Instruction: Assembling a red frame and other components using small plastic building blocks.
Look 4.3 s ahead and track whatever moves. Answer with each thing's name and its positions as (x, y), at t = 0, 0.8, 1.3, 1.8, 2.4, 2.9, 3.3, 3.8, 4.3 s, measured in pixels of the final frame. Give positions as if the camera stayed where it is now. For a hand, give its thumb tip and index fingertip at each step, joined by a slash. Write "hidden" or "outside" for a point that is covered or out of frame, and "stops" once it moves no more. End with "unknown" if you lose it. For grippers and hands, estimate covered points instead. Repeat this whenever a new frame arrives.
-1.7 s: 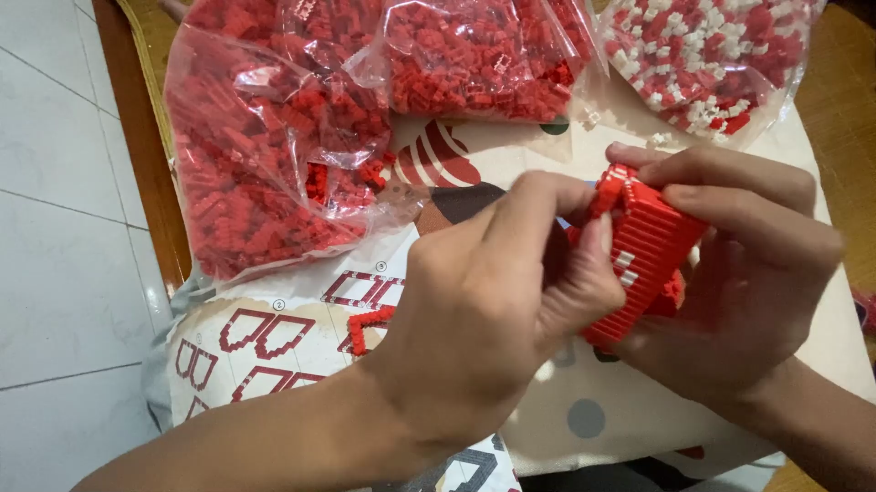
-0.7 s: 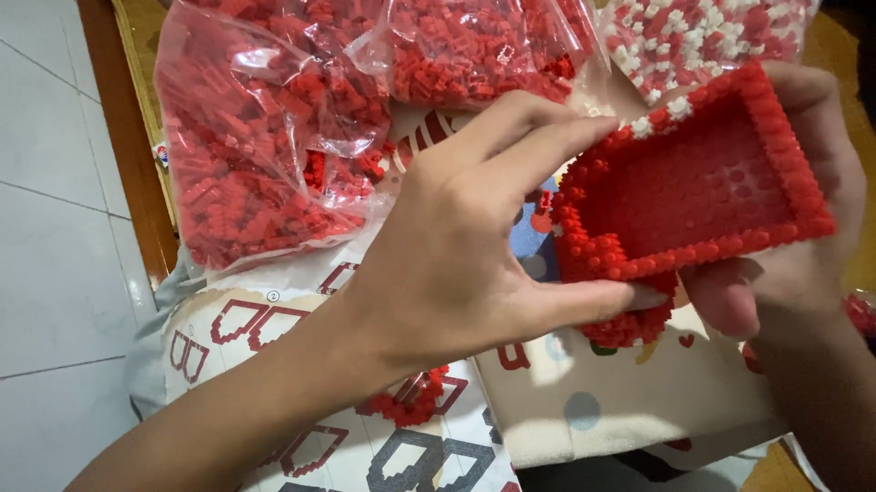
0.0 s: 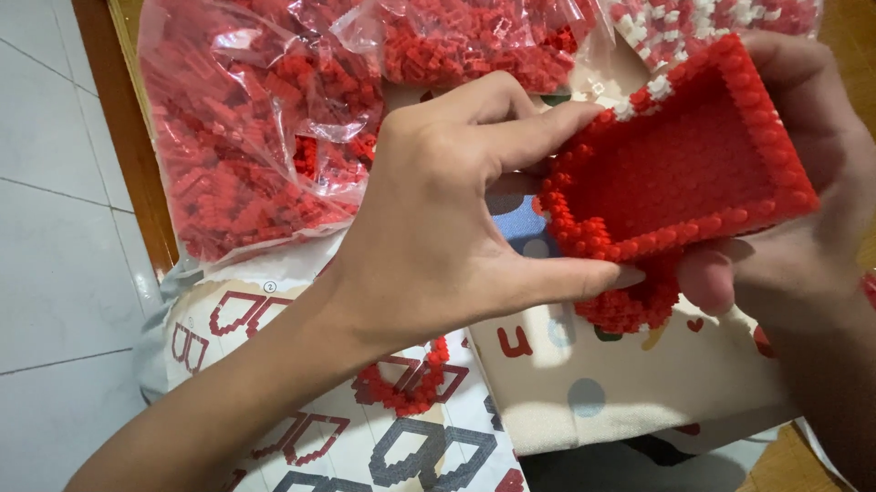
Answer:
shallow red block shell with white accents: (677, 157) (696, 126) (686, 127) (672, 137) (670, 145) (670, 150) (663, 153) (659, 168) (658, 152)
left hand: (613, 274)/(611, 120) (624, 188)/(622, 78) (642, 208)/(646, 177) (625, 206)/(620, 190) (630, 212)/(624, 194) (640, 222)/(624, 205) (643, 223)/(624, 215) (660, 237)/(633, 234) (636, 211)/(605, 221)
right hand: (706, 319)/(724, 61) (784, 145)/(693, 158) (767, 132)/(690, 127) (745, 127)/(681, 138) (724, 136)/(670, 144) (728, 147)/(677, 155) (723, 150)/(673, 166) (731, 160)/(652, 170) (720, 150)/(676, 153)

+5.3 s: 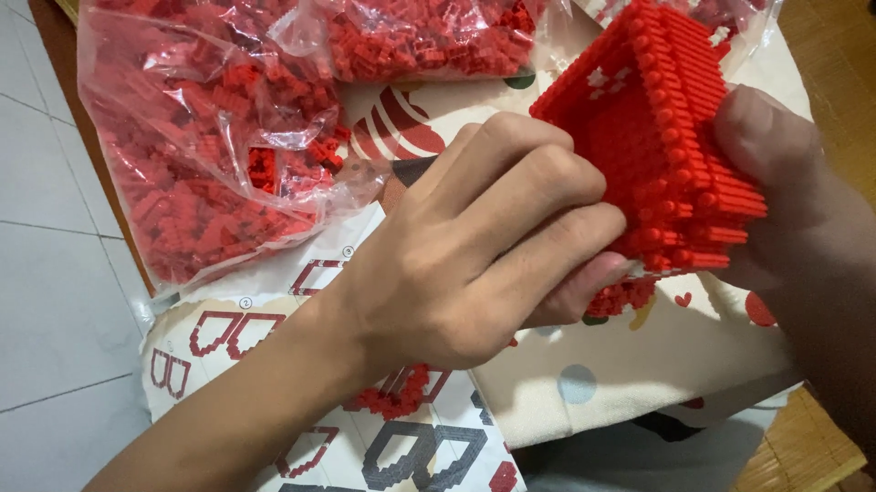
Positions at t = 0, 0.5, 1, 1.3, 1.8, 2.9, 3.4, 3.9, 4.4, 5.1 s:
shallow red block shell with white accents: (654, 144) (655, 135) (648, 138) (682, 160) (572, 240) (517, 243) (517, 243) (521, 269) (516, 264) (524, 265)
deep red block shell with white accents: (620, 297) (620, 297) (620, 297) (620, 297) hidden (620, 225) (623, 239) (617, 248) (620, 249) (623, 251)
thin red block frame with white studs: hidden hidden hidden (603, 168) hidden (394, 314) (364, 290) stops
left hand: (619, 230)/(612, 224) (624, 219)/(610, 205) (608, 218)/(595, 205) (613, 224)/(574, 192) (451, 268)/(426, 241) (394, 383)/(371, 360) (555, 362)/(515, 224) (532, 346)/(528, 214) stops
right hand: (737, 114)/(656, 170) (737, 97)/(658, 135) (722, 102)/(635, 108) (691, 195)/(713, 104) (630, 220)/(549, 166) (667, 286)/(619, 162) (657, 312)/(625, 164) (649, 332)/(626, 173) unknown

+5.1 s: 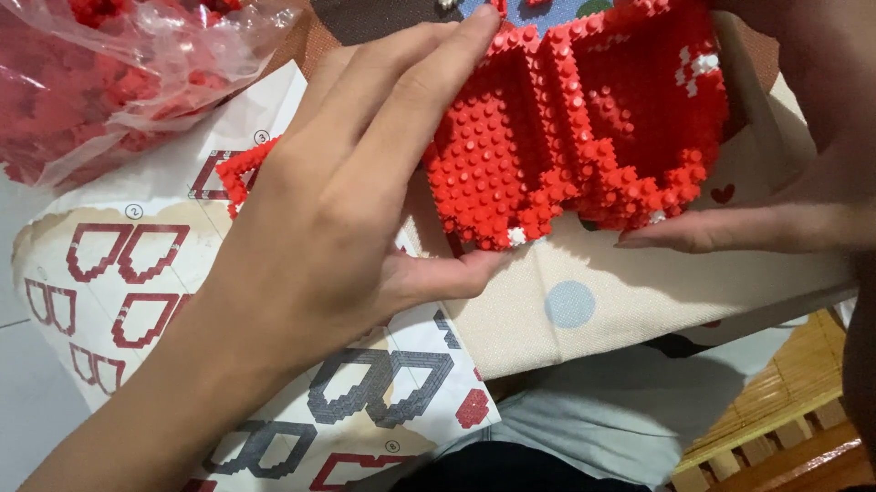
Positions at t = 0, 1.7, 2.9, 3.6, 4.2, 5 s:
shallow red block shell with white accents: (495, 144) (485, 152) (502, 127) (466, 89) (502, 140) (715, 470)
deep red block shell with white accents: (637, 112) hidden (668, 107) (658, 104) (661, 82) (639, 73)
left hand: (501, 250)/(490, 19) (506, 246)/outside (524, 256)/outside (465, 262)/outside (536, 260)/outside unknown

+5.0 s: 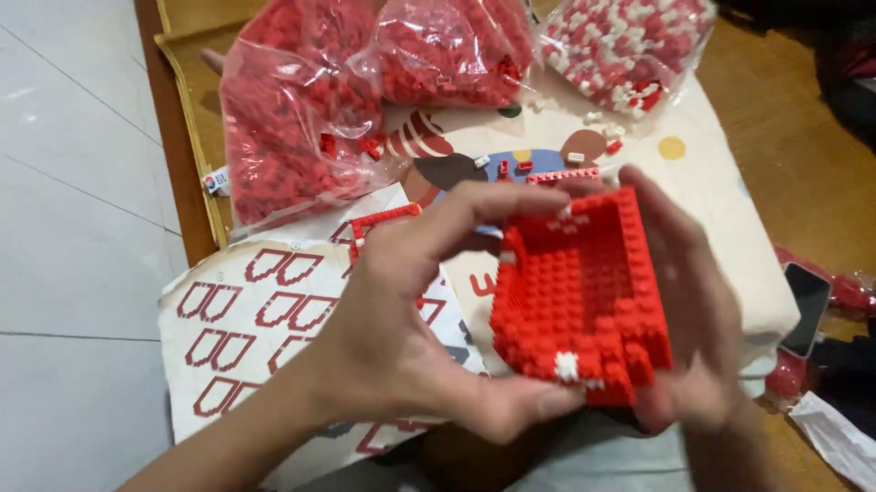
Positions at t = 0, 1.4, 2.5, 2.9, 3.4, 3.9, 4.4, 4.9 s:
shallow red block shell with white accents: (582, 294) outside outside outside outside outside outside outside
left hand: (550, 403)/(569, 204) outside outside outside outside outside outside outside
right hand: (640, 422)/(617, 174) outside outside outside outside outside outside outside

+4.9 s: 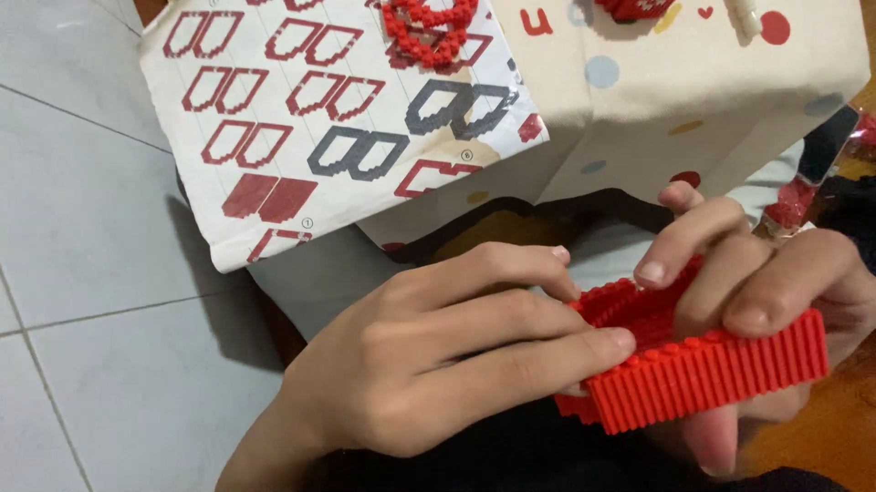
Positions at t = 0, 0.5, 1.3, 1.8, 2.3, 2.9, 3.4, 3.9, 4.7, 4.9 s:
shallow red block shell with white accents: (688, 353) (699, 346) (680, 337) (682, 339) (689, 350) (578, 260) (546, 264) (541, 198) (535, 187) (535, 174)
left hand: (582, 377)/(624, 331) (595, 369)/(626, 334) (570, 373)/(579, 331) (565, 381)/(591, 341) (599, 453)/(645, 302) (608, 336)/(530, 177) (591, 333)/(500, 178) (584, 221)/(502, 76) (589, 214)/(496, 77) (603, 224)/(490, 75)
right hand: (700, 449)/(751, 317) (708, 442)/(766, 320) (661, 446)/(732, 323) (689, 434)/(719, 294) (675, 430)/(779, 355) (627, 360)/(668, 296) (592, 323)/(589, 278) (586, 219)/(593, 197) (587, 199)/(582, 204) (595, 215)/(588, 204)

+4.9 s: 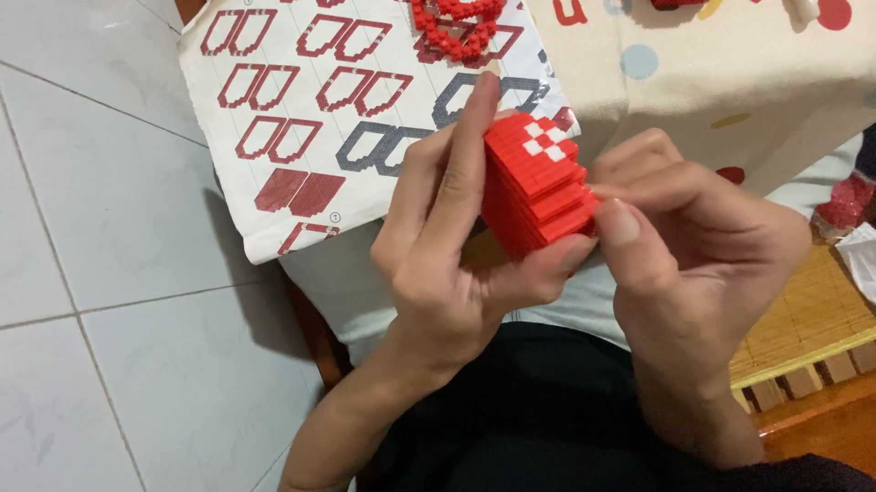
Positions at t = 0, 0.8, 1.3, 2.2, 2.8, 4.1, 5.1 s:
shallow red block shell with white accents: (537, 184) (563, 236) (570, 267) (557, 234) (555, 235) (537, 248) (524, 250)
left hand: (605, 236)/(485, 89) (622, 316)/(518, 136) (601, 376)/(542, 174) (568, 296)/(549, 157) (562, 295)/(534, 163) (537, 296)/(506, 185) (527, 297)/(495, 194)
right hand: (601, 223)/(593, 213) (625, 323)/(589, 258) (587, 372)/(580, 308) (574, 310)/(574, 260) (577, 310)/(577, 270) (550, 315)/(551, 279) (547, 315)/(543, 273)

